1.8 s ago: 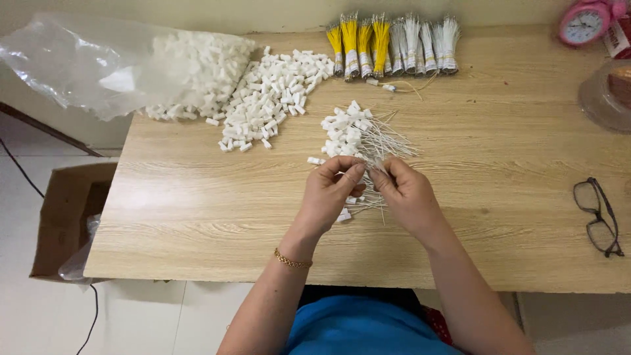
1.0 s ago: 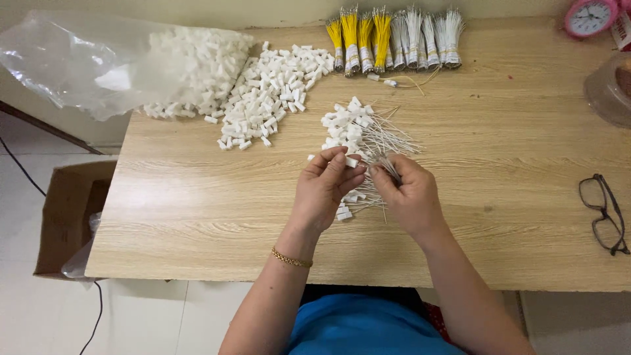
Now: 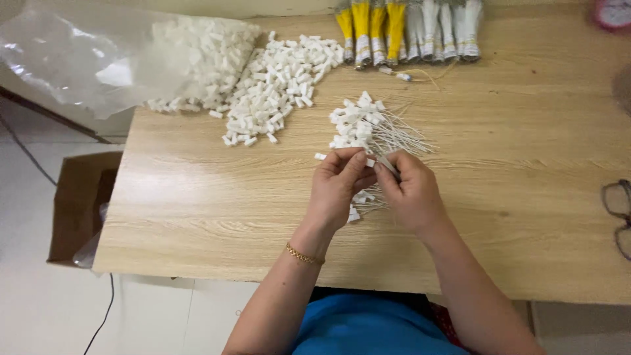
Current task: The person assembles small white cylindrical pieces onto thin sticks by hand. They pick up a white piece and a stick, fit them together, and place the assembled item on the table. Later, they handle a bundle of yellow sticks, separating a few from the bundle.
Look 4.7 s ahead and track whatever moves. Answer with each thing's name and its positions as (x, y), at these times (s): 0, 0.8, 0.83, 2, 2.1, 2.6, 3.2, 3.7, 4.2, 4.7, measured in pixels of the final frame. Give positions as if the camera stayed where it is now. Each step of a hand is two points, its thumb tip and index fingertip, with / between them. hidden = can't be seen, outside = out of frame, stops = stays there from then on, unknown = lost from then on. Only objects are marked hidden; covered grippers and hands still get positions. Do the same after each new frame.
bunch of thin white sticks: (388, 167) (395, 155) (394, 155) (403, 170) (403, 172) (397, 178) (397, 178) (386, 172) (462, 133) (416, 162)
small white cylindrical piece: hidden (277, 148) (284, 149) (363, 165) (362, 165) (366, 166) (368, 163) (368, 162) hidden hidden
left hand: (361, 153)/(361, 151) (287, 146)/(282, 136) (298, 149)/(293, 139) (356, 166)/(357, 153) (355, 166)/(357, 151) (356, 161)/(356, 148) (358, 161)/(354, 147) (364, 160)/(358, 145) (330, 123)/(327, 119) (276, 124)/(277, 120)
right hand: (379, 166)/(381, 171) (391, 160)/(387, 165) (389, 161)/(386, 166) (385, 174)/(386, 170) (384, 175)/(385, 172) (381, 178)/(387, 177) (386, 178)/(388, 176) (383, 172)/(384, 169) (453, 139)/(445, 136) (408, 160)/(409, 165)

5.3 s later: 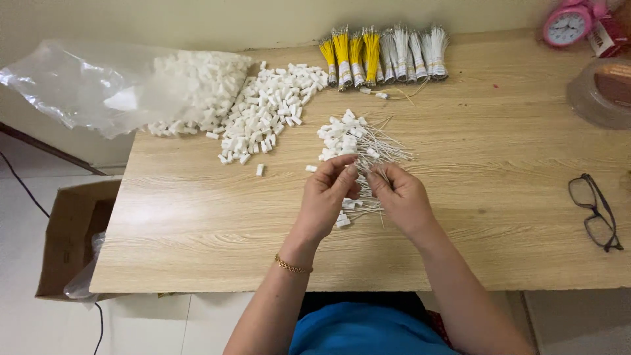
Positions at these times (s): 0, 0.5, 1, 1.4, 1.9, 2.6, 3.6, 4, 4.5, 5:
bunch of thin white sticks: (382, 175) (383, 173) (383, 179) (381, 180) (380, 182) (378, 181) (367, 178) (369, 174) (362, 172) (366, 169)
left hand: (353, 169)/(355, 159) (350, 169)/(355, 166) (353, 176)/(356, 163) (341, 170)/(343, 163) (339, 169)/(337, 161) (340, 168)/(339, 162) (340, 169)/(336, 163) (346, 165)/(339, 160) (343, 159)/(334, 159) (348, 160)/(338, 155)
right hand: (371, 174)/(367, 179) (374, 168)/(371, 188) (365, 177)/(365, 175) (364, 178)/(364, 177) (366, 180)/(370, 185) (366, 180)/(371, 181) (357, 177)/(360, 177) (363, 172)/(363, 173) (356, 170)/(355, 172) (359, 168)/(360, 171)

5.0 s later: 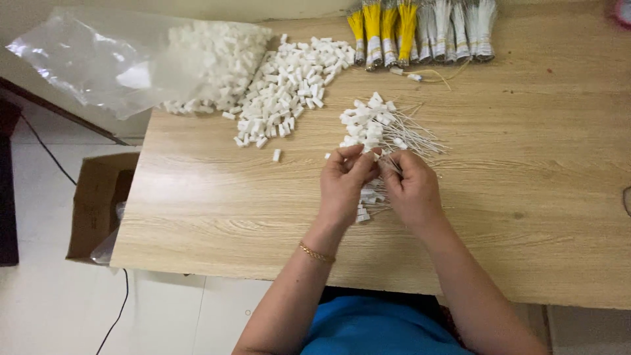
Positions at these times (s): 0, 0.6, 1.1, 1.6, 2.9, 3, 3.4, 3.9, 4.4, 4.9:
bunch of thin white sticks: (392, 165) (429, 147) (409, 164) (409, 173) (409, 170) (409, 170) (408, 172) (404, 171) (395, 155) (408, 154)
small white cylindrical piece: (276, 155) (318, 161) (373, 168) (375, 164) (380, 160) (380, 159) (378, 161) (380, 162) hidden hidden
small white cylindrical piece: hidden hidden (262, 142) (262, 142) (262, 142) (262, 142) (262, 142) (262, 142) (262, 142) (296, 149)
left hand: (373, 154)/(363, 147) (278, 155)/(277, 156) (370, 169)/(374, 156) (369, 161)/(374, 159) (368, 157)/(372, 148) (368, 157)/(372, 148) (365, 157)/(370, 149) (372, 159)/(372, 151) (321, 141)/(307, 123) (275, 152)/(271, 147)
right hand: (385, 163)/(385, 167) (418, 149)/(413, 147) (401, 165)/(397, 168) (391, 172)/(390, 168) (395, 169)/(399, 170) (394, 170)/(398, 171) (392, 171)/(395, 171) (393, 168)/(394, 169) (393, 153)/(387, 161) (403, 157)/(391, 154)

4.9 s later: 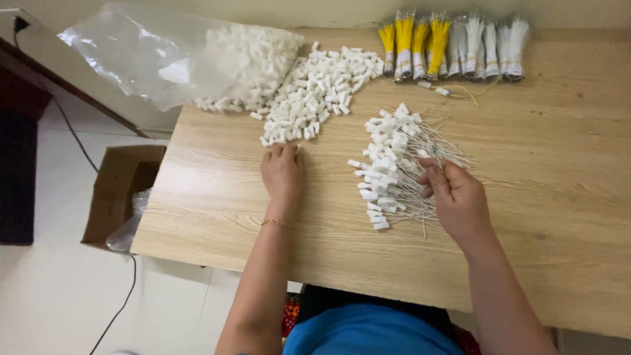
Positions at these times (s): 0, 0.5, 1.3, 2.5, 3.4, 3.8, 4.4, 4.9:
bunch of thin white sticks: (439, 166) (425, 184) (451, 179) (441, 188) (422, 182) (418, 165) (436, 160) (434, 178)
small white cylindrical piece: (323, 153) (363, 164) (405, 175) (403, 177) (395, 172) hidden hidden hidden
small white cylindrical piece: hidden hidden hidden hidden hidden hidden (264, 147) (393, 171)
left hand: (299, 154)/(295, 149) (366, 171)/(367, 155) (406, 172)/(408, 174) (408, 180)/(406, 165) (397, 175)/(396, 158) (319, 127)/(311, 115) (269, 151)/(263, 142) (391, 174)/(394, 159)
right hand: (433, 168)/(421, 165) (410, 184)/(408, 183) (436, 172)/(428, 175) (419, 187)/(421, 190) (408, 181)/(408, 186) (413, 168)/(416, 179) (431, 161)/(430, 160) (428, 177)/(416, 176)

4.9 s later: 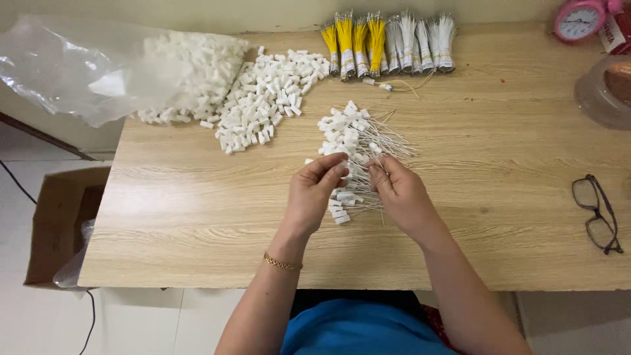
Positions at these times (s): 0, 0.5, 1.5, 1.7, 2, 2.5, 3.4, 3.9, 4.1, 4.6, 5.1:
bunch of thin white sticks: (381, 167) (369, 168) (377, 179) (376, 177) (381, 176) (373, 172) (374, 153) (373, 163) (372, 169) (368, 172) (377, 174)
small white cylindrical piece: (343, 165) (356, 169) (350, 171) (350, 172) (350, 169) (351, 167) hidden hidden hidden hidden hidden
left hand: (342, 167)/(343, 153) (354, 167)/(356, 163) (342, 170)/(348, 158) (346, 172)/(352, 160) (350, 173)/(346, 154) (349, 170)/(350, 152) (244, 145)/(237, 131) (284, 149)/(284, 135) (346, 163)/(350, 155) (351, 164)/(354, 166) (338, 156)/(346, 157)
right hand: (375, 166)/(365, 167) (367, 173)/(364, 166) (361, 179)/(364, 176) (362, 179)/(367, 177) (369, 178)/(369, 177) (363, 170)/(366, 175) (376, 153)/(370, 148) (374, 164)/(365, 159) (377, 172)/(366, 166) (371, 171)/(361, 164) (368, 172)/(368, 171)

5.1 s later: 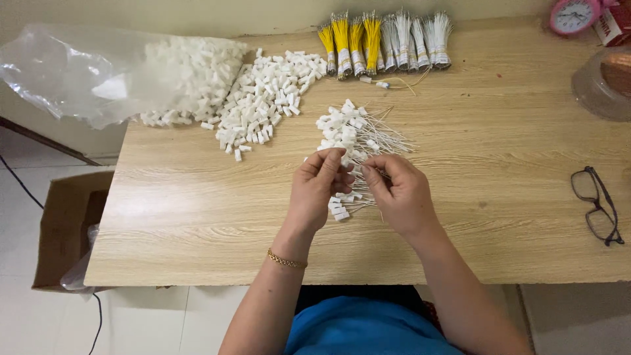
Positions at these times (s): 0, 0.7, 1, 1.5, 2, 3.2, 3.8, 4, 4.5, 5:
bunch of thin white sticks: (374, 170) (373, 173) (372, 174) (369, 170) (359, 146) (369, 178) (374, 182) (374, 183) (369, 183) (364, 179)
small white cylindrical piece: (345, 160) (349, 168) (351, 169) (357, 166) hidden hidden hidden hidden hidden hidden
small white cylindrical piece: (238, 155) (238, 155) (238, 155) (238, 155) (232, 153) (356, 173) (345, 173) (342, 171) (348, 175) (349, 172)
left hand: (335, 153)/(344, 154) (343, 157)/(346, 167) (347, 159)/(348, 169) (353, 157)/(352, 164) (240, 154)/(231, 152) (350, 172)/(351, 171) (341, 170)/(340, 157) (339, 169)/(335, 151) (341, 174)/(337, 159) (340, 172)/(338, 163)
right hand: (365, 167)/(365, 167) (365, 170)/(365, 174) (361, 172)/(361, 177) (368, 168)/(364, 169) (360, 150)/(353, 147) (361, 179)/(362, 172) (361, 179)/(364, 178) (360, 181)/(364, 182) (359, 181)/(359, 179) (358, 180)/(359, 177)

